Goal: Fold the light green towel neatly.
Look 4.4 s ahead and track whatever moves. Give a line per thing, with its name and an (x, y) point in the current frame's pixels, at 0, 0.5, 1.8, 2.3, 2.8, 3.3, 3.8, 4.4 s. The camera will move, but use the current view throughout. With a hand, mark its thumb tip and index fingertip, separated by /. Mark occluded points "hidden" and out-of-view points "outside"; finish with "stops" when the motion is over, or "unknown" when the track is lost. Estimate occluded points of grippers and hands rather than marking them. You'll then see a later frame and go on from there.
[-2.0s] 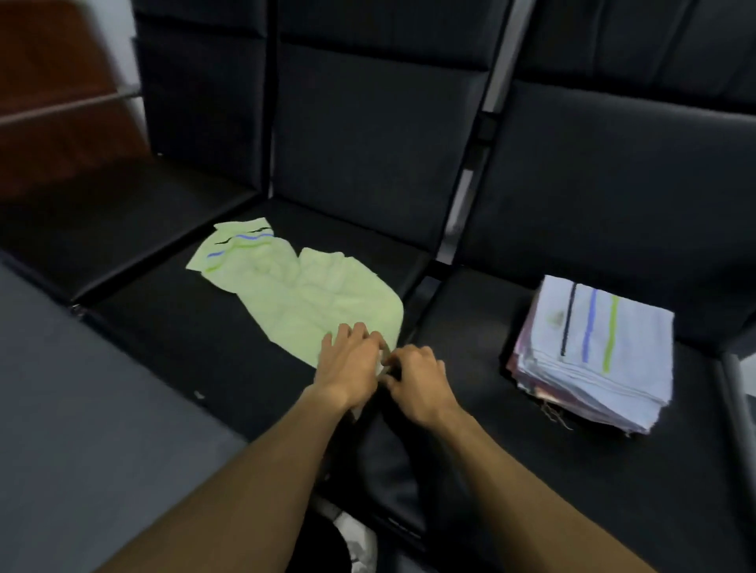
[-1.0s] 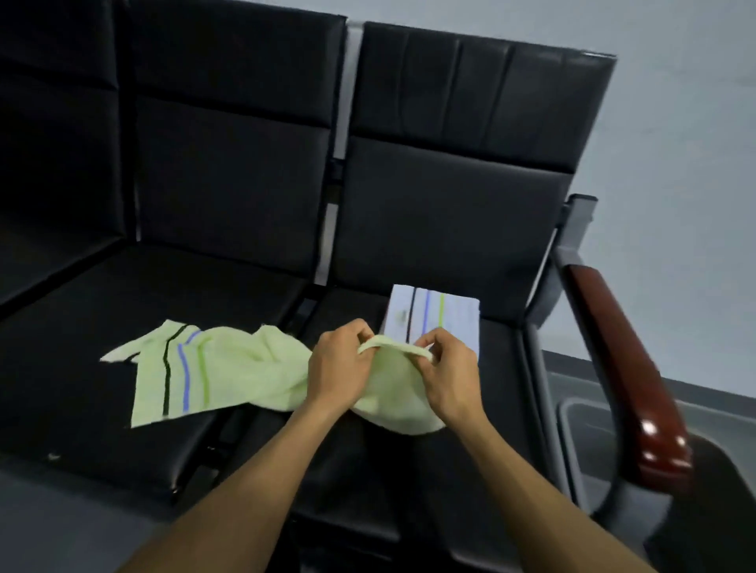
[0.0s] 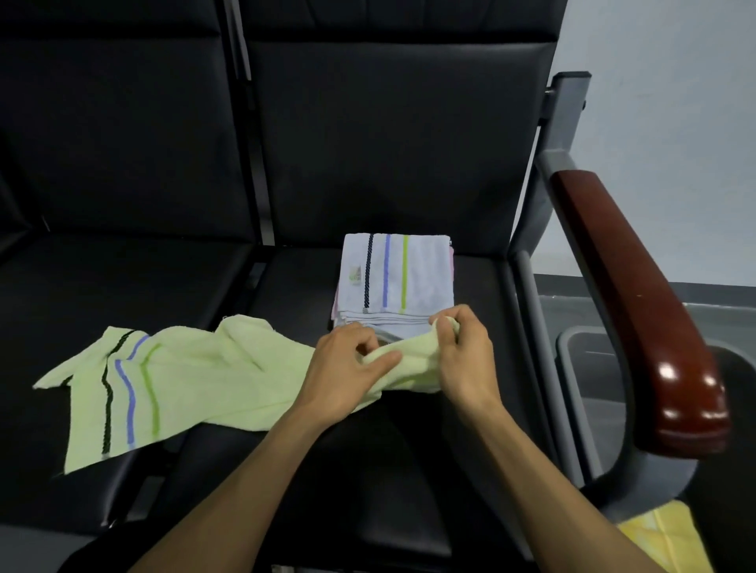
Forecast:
light green striped towel: (230, 376) (226, 378) (272, 363) (291, 359) (388, 371) (369, 391) (377, 379) (368, 379)
left hand: (395, 353)/(369, 366) (383, 363)/(376, 370) (351, 356)/(365, 346) (365, 358)/(370, 339) (364, 354)/(358, 365) (362, 326)/(363, 348) (371, 354)/(374, 336) (374, 329)/(378, 350)
right hand: (440, 316)/(433, 327) (370, 375)/(379, 336) (444, 328)/(443, 331) (395, 365)/(385, 331) (435, 331)/(429, 347) (370, 356)/(365, 351) (389, 345)/(386, 346) (378, 346)/(394, 359)

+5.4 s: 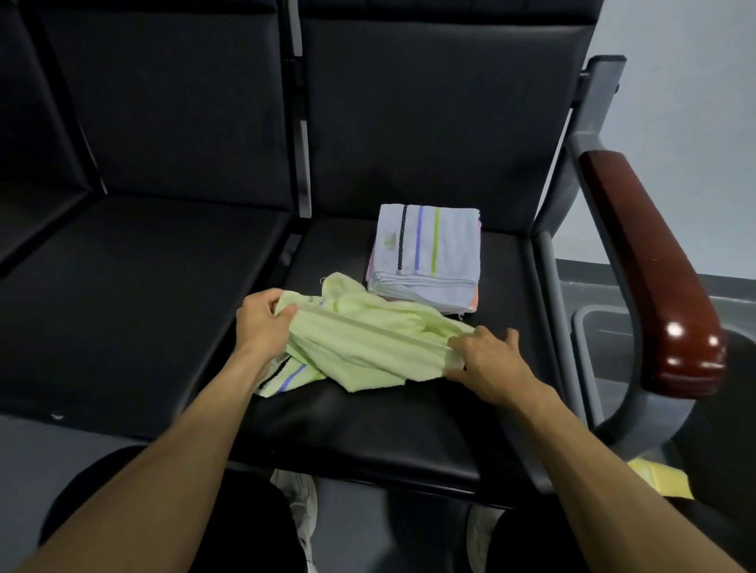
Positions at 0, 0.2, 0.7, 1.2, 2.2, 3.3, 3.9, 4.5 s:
light green striped towel: (360, 337) (363, 337) (369, 338) (366, 340) (416, 306) (435, 414) (420, 404) (421, 426)
left hand: (291, 306)/(299, 307) (284, 304)/(293, 303) (286, 301)/(293, 297) (283, 304)/(291, 298) (227, 137)/(246, 132) (126, 51)/(177, 101) (301, 280)/(305, 295) (390, 313)/(389, 308)
right hand: (448, 368)/(455, 355) (496, 355)/(483, 355) (502, 360)/(488, 348) (489, 344)/(494, 348) (667, 201)/(697, 225) outside (543, 287)/(539, 306) (458, 311)/(460, 320)

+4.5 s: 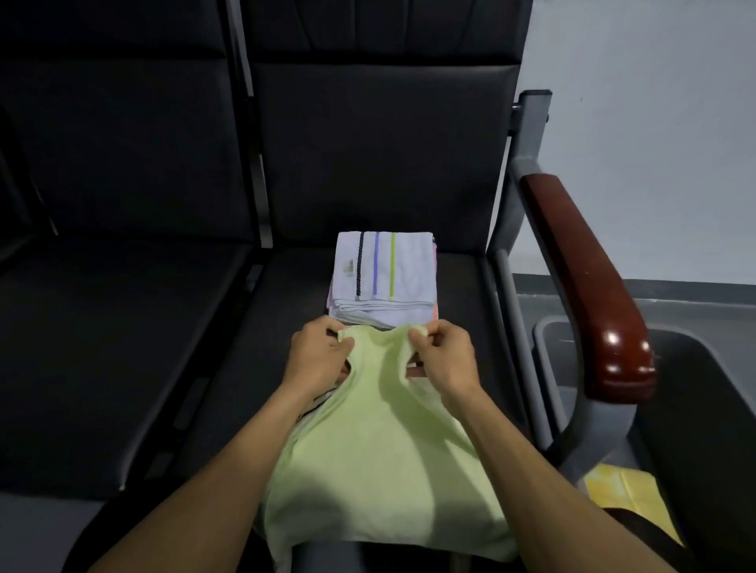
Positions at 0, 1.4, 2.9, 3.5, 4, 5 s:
light green striped towel: (384, 455) (381, 470) (358, 443) (358, 436) (344, 361) (343, 427)
left hand: (348, 340)/(347, 336) (378, 402)/(365, 385) (314, 332)/(315, 327) (316, 321)/(324, 323) (255, 206)/(262, 222) (185, 201)/(217, 243)
right hand: (414, 333)/(416, 343) (409, 369)/(379, 352) (394, 342)/(413, 351) (408, 321)/(411, 330) (422, 207)/(446, 228) (566, 163)/(548, 207)

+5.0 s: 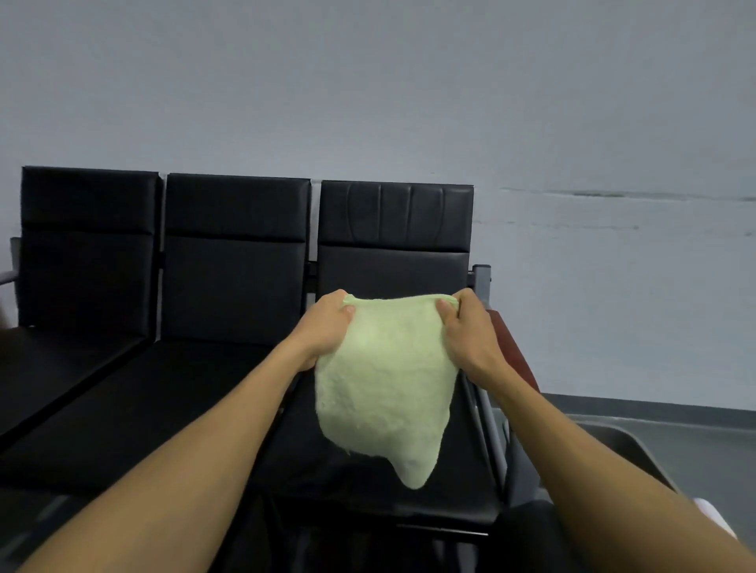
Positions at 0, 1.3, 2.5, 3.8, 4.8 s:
light green striped towel: (386, 378) (385, 437) (375, 453) (379, 458) (391, 360)
left hand: (346, 303)/(349, 317) (361, 371)/(369, 386) (340, 450)/(355, 424) (366, 415)/(363, 407) (370, 337)/(362, 328)
right hand: (444, 296)/(445, 307) (422, 370)/(424, 397) (400, 462)/(402, 427) (402, 433)/(402, 416) (412, 335)/(419, 323)

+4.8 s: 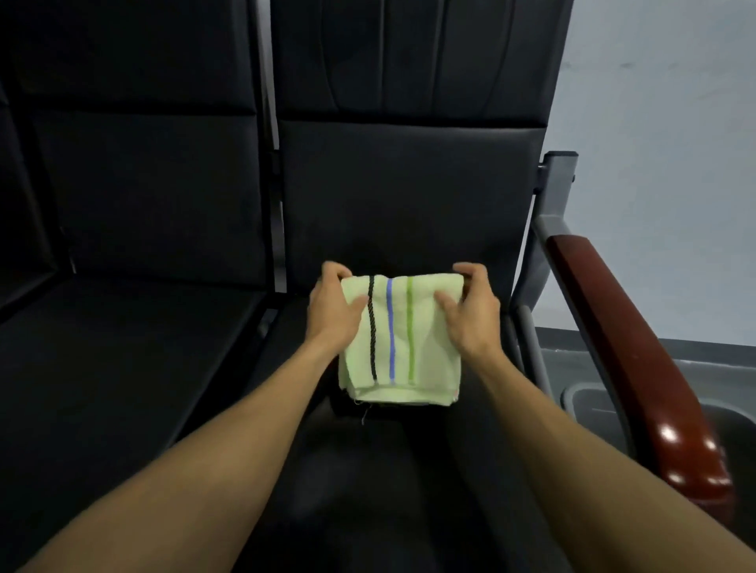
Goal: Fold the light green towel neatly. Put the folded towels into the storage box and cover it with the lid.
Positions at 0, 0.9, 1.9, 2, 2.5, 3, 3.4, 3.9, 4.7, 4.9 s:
light green striped towel: (400, 334) (399, 342) (681, 274) outside outside (691, 492) (619, 505) (649, 518) (635, 517) (635, 517)
stack of folded towels: hidden (400, 403) hidden hidden hidden hidden (664, 512) (688, 502) (689, 520) (689, 524)
left hand: (364, 293)/(350, 277) (387, 311)/(370, 332) (682, 216)/(651, 254) outside/(732, 273) outside (695, 471)/(666, 468) (624, 489)/(584, 456) (655, 486)/(640, 456) outside outside
right hand: (439, 292)/(453, 268) (423, 317)/(459, 326) outside outside outside outside/(753, 486) (657, 494)/(679, 487) (688, 493)/(699, 485) outside outside

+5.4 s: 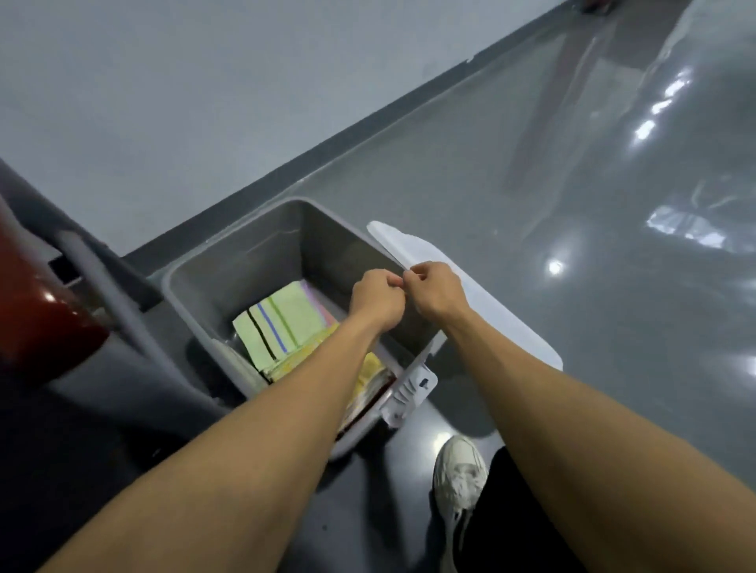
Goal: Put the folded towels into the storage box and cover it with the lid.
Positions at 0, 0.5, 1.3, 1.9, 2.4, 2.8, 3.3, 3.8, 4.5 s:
white plastic box lid: (472, 295) (455, 294) (348, 268) (333, 291) (332, 299) (328, 301) (321, 302) (318, 304) (301, 300)
left hand: (397, 292)/(410, 291) (432, 321)/(448, 317) (268, 292)/(272, 290) (237, 347)/(198, 340) (250, 371)/(217, 326) (252, 390)/(255, 337) (257, 398)/(249, 343) (378, 386)/(356, 331) (415, 404)/(399, 340)
right hand: (410, 274)/(407, 293) (449, 306)/(453, 301) (276, 288)/(283, 286) (254, 337)/(241, 321) (275, 351)/(279, 314) (297, 368)/(307, 324) (297, 383)/(307, 338) (377, 344)/(392, 322) (406, 340)/(439, 347)

